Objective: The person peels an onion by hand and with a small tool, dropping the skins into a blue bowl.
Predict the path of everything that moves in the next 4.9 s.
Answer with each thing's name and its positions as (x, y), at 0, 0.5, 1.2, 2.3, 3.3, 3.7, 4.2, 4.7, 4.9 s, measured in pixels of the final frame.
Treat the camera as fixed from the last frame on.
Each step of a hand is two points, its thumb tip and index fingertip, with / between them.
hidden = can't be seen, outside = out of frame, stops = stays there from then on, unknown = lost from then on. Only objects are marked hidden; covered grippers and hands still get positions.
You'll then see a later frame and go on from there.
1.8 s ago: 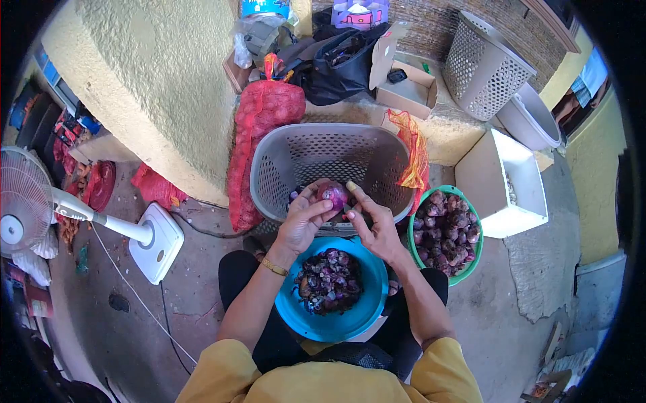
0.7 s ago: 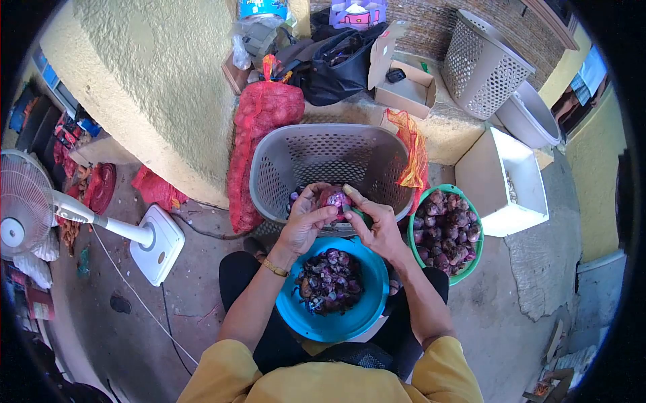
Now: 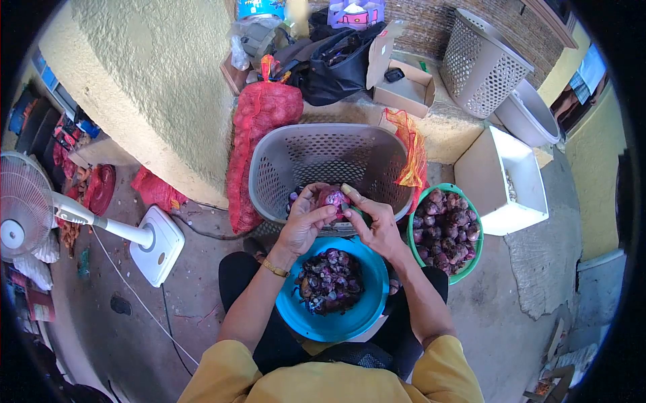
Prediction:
small green-handled knife: (350, 209) (361, 209) (375, 206) (370, 215) (352, 210) (352, 209) hidden hidden hidden
right hand: (347, 215)/(346, 189) (352, 208)/(347, 189) (352, 208)/(360, 179) (356, 222)/(348, 196) (347, 217)/(347, 186) (348, 213)/(348, 183) (352, 206)/(346, 187) stops

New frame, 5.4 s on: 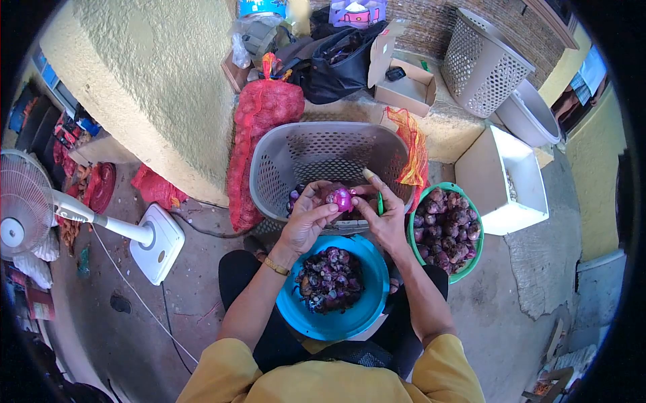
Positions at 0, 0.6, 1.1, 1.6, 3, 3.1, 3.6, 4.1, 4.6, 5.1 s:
red onion: (338, 199) (339, 202) (332, 197) (326, 191) (333, 195) stops
small green-handled knife: (381, 201) (385, 200) (391, 200) (371, 221) (353, 207) stops
left hand: (334, 206)/(330, 184) (336, 205)/(335, 186) (328, 201)/(329, 184) (317, 192)/(326, 178) stops
right hand: (353, 202)/(364, 173) (361, 196)/(368, 171) (363, 199)/(371, 172) (349, 244)/(339, 208) (346, 215)/(349, 182) stops

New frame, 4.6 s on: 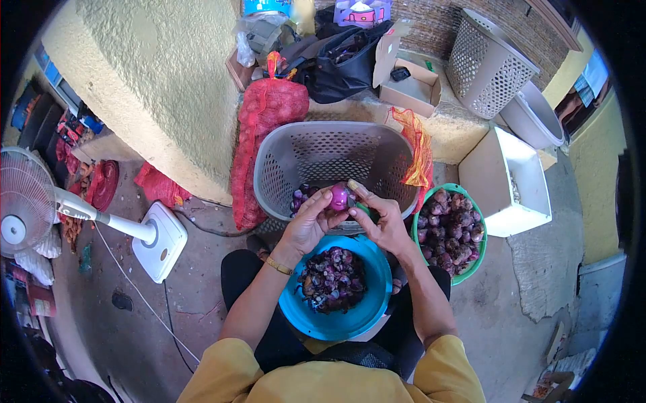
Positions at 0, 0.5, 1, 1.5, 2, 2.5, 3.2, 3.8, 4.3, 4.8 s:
left hand: (326, 193)/(340, 187) (325, 193)/(339, 187) (326, 192)/(339, 188) (326, 193)/(339, 188) (326, 193)/(341, 188) (333, 199)/(338, 187) (335, 202)/(335, 187) (335, 201)/(336, 188) (326, 193)/(338, 187) (328, 195)/(341, 189)

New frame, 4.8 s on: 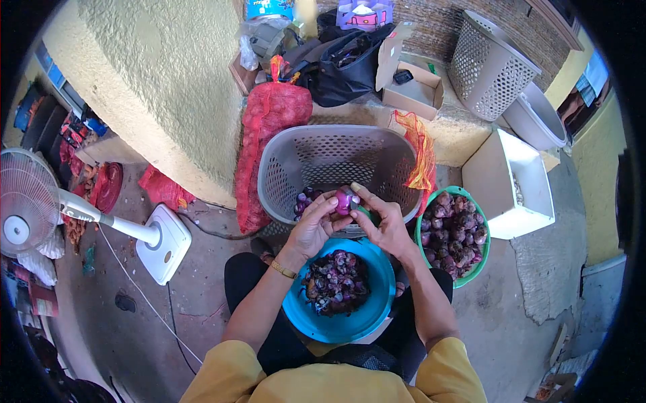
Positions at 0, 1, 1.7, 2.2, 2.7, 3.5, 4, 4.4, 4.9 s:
red onion: (344, 201) (343, 204) (343, 202) (338, 202) (338, 203) (342, 214) stops
small green-handled knife: (360, 210) (367, 208) (379, 208) (371, 202) (368, 201) (366, 222) stops
left hand: (331, 199)/(345, 193) (336, 201)/(343, 192) (336, 203)/(340, 192) (343, 211)/(336, 188) (340, 218)/(337, 188) stops
right hand: (354, 215)/(355, 185) (357, 212)/(353, 192) (359, 212)/(362, 186) (369, 203)/(365, 190) (369, 202)/(366, 199) (347, 236)/(363, 224) stops

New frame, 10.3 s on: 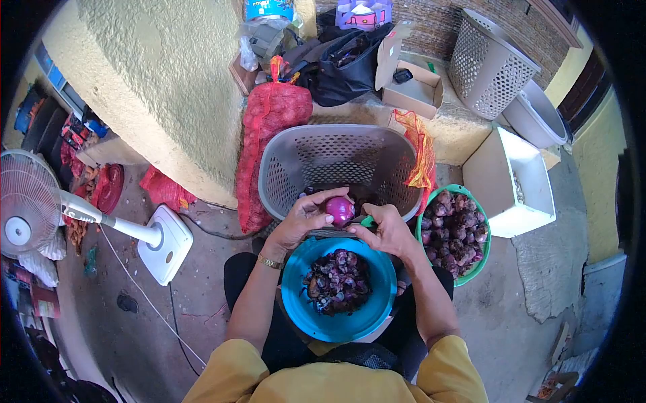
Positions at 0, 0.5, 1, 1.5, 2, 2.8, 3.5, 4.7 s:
small green-handled knife: (364, 221) (365, 220) (364, 223) (356, 238) (367, 229) (367, 221) stops
right hand: (349, 232)/(367, 226) (350, 229)/(364, 223) (349, 230)/(365, 227) (345, 247)/(361, 238) (350, 243)/(368, 232) (350, 231)/(366, 223) stops

